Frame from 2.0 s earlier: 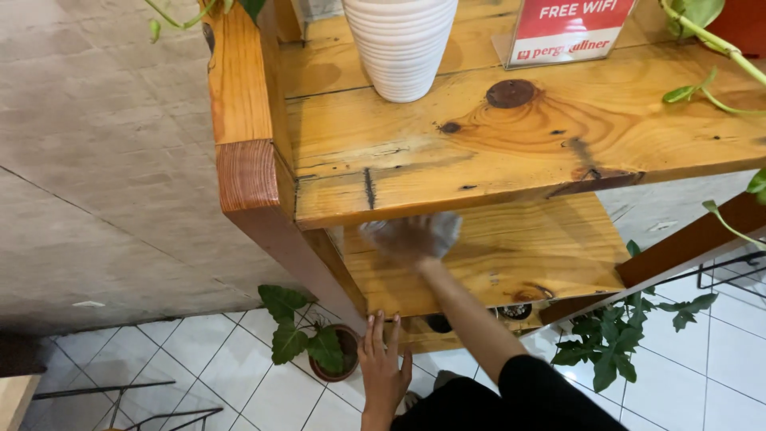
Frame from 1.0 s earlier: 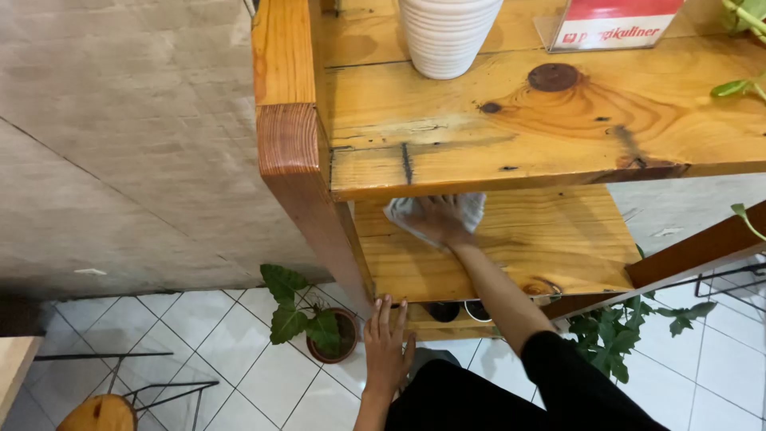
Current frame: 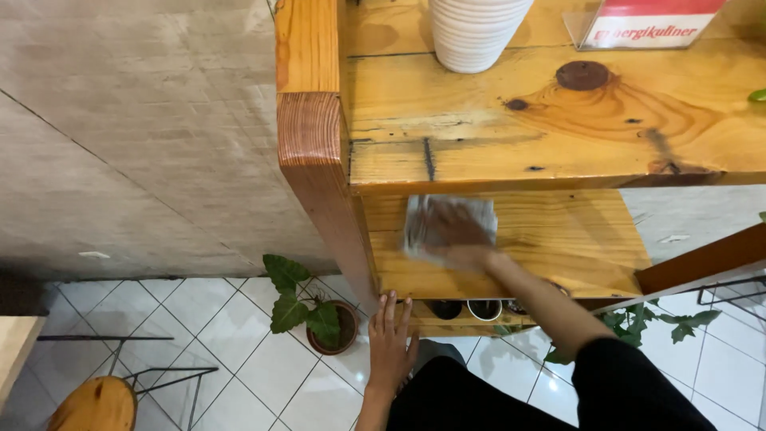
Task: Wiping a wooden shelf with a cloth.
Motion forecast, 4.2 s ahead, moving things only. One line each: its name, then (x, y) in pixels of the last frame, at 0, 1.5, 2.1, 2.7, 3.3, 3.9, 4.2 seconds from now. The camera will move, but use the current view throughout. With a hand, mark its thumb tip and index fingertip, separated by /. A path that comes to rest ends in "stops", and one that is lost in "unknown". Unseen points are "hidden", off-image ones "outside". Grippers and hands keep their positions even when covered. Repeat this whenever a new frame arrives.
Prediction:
grey cleaning cloth: (450, 225) (486, 243) (548, 248) (596, 258) (617, 233) (597, 237) (597, 221)
left hand: (417, 330)/(407, 299) (425, 324)/(405, 297) (548, 306)/(527, 281) (631, 263)/(607, 243) (673, 248)/(648, 225) (640, 250)/(627, 229) (635, 224)/(630, 204)
right hand: (421, 253)/(415, 215) (459, 267)/(459, 228) (519, 269)/(530, 224) (613, 263)/(606, 238) (658, 344)/(667, 332) (669, 250)/(697, 269) (672, 248)/(694, 273)

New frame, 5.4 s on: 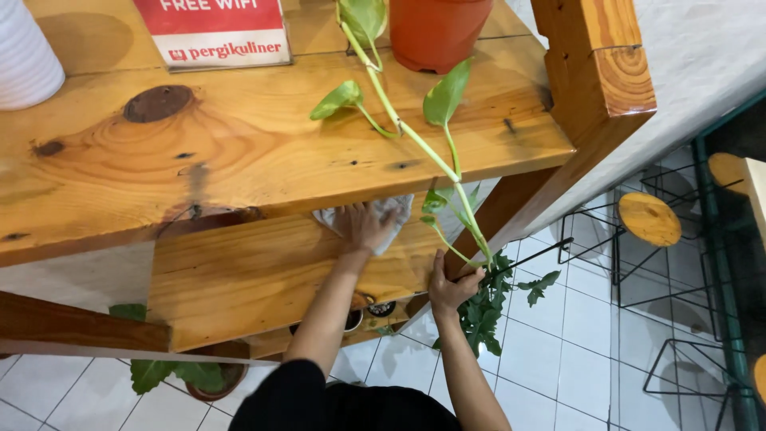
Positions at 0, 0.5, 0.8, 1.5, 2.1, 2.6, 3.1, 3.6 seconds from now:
grey cleaning cloth: (365, 219) (371, 221) (375, 270) (348, 254) (314, 253) (314, 262) (377, 266) (389, 257)
left hand: (404, 214)/(375, 203) (403, 227)/(378, 201) (405, 294)/(394, 256) (378, 269)/(363, 241) (349, 264)/(329, 240) (338, 266)/(328, 253) (406, 279)/(395, 245) (418, 272)/(404, 242)

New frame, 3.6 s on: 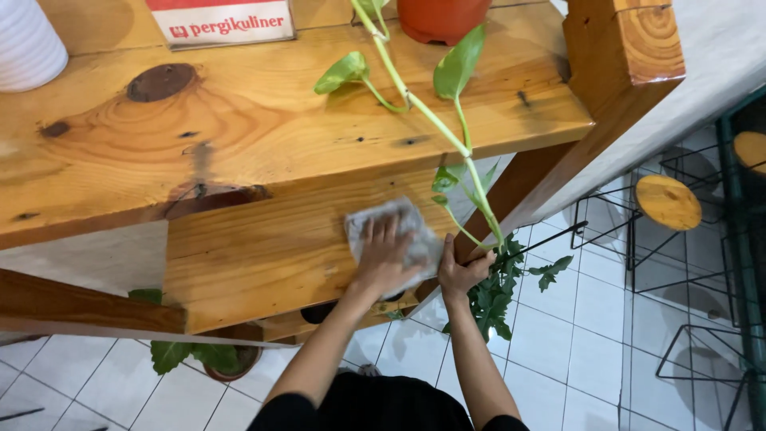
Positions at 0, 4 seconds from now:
grey cleaning cloth: (394, 244) (289, 276)
left hand: (423, 259)/(409, 229) (321, 278)/(304, 261)

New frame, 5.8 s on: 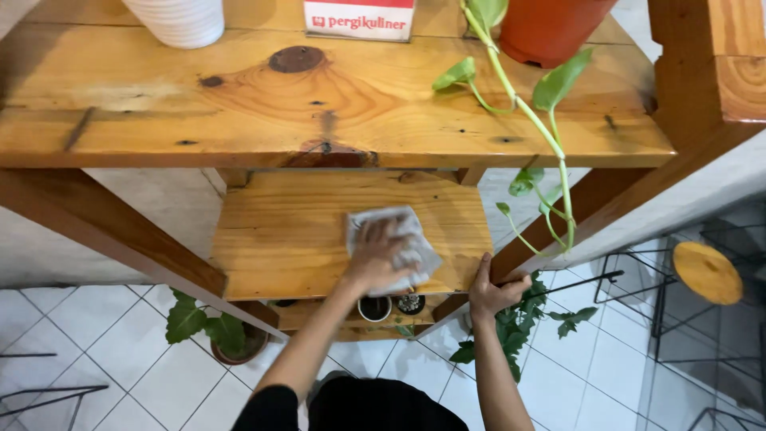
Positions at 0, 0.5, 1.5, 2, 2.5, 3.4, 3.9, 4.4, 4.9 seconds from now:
grey cleaning cloth: (390, 247) (416, 257) (433, 224) (443, 217) (452, 217) (443, 234) (434, 244) (438, 233) (429, 218)
left hand: (404, 244)/(401, 230) (442, 273)/(438, 243) (462, 247)/(454, 220) (476, 232)/(463, 206) (485, 219)/(470, 204) (467, 246)/(458, 230) (456, 261)/(454, 234) (462, 253)/(459, 224) (457, 227)/(443, 213)
right hand: (488, 252)/(509, 275) (491, 257)/(515, 276) (509, 281)/(514, 275) stops

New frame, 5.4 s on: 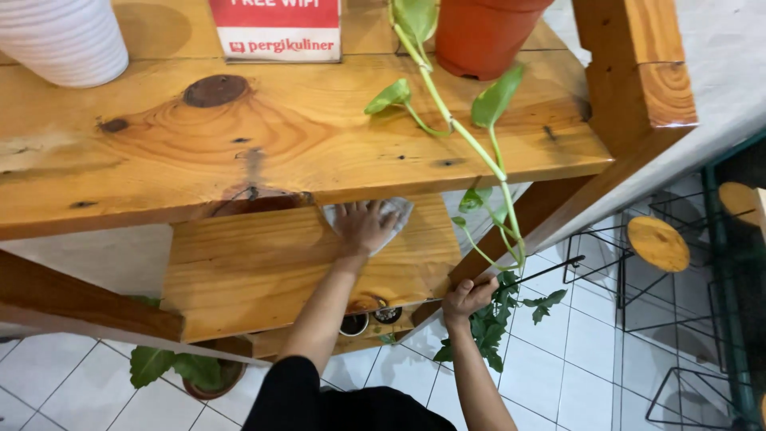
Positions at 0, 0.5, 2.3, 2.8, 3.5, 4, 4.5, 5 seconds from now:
grey cleaning cloth: (369, 223) (359, 232) (258, 252) (296, 278) (232, 274) (252, 302) (298, 286) (265, 290)
left hand: (395, 219)/(381, 202) (390, 245)/(379, 223) (302, 249)/(280, 235) (335, 283)/(324, 253) (270, 275)/(260, 250) (203, 349)/(209, 329) (204, 344)/(181, 316) (216, 346)/(195, 315)
right hand: (470, 281)/(480, 274) (472, 281)/(478, 273) (468, 279)/(473, 278) (467, 281)/(474, 278) (310, 319)/(322, 297) (208, 318)/(221, 273) (260, 290)/(274, 252) (226, 296)/(241, 257)

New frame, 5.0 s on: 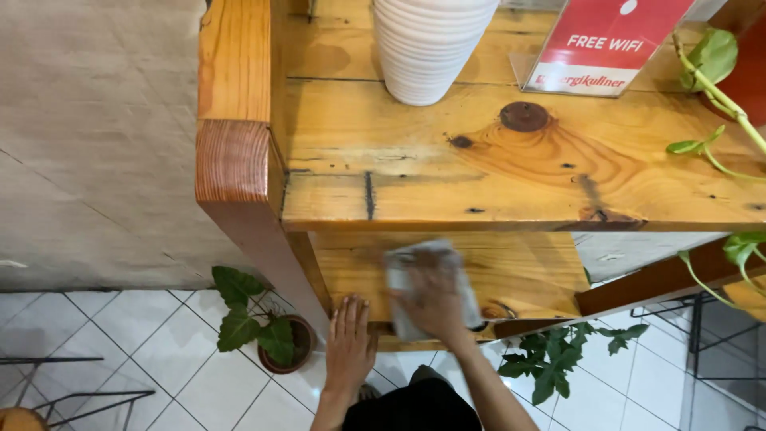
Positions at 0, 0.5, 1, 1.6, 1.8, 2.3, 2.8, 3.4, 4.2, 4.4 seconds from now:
grey cleaning cloth: (432, 289) (408, 282) (428, 262) (438, 264) (480, 294) (469, 298) (485, 284) (503, 284) (559, 266) (538, 251)
left hand: (375, 333)/(365, 302) (374, 333)/(365, 303) (376, 331)/(365, 304) (379, 335)/(368, 306) (380, 336)/(369, 307) (383, 333)/(373, 307) stops
right hand: (396, 289)/(409, 255) (377, 281)/(389, 249) (399, 251)/(412, 235) (409, 261)/(421, 235) (446, 290)/(456, 265) (435, 294)/(447, 266) (454, 278)/(468, 250) (473, 273)/(488, 248) (529, 243)/(547, 236) (511, 233)/(519, 254)

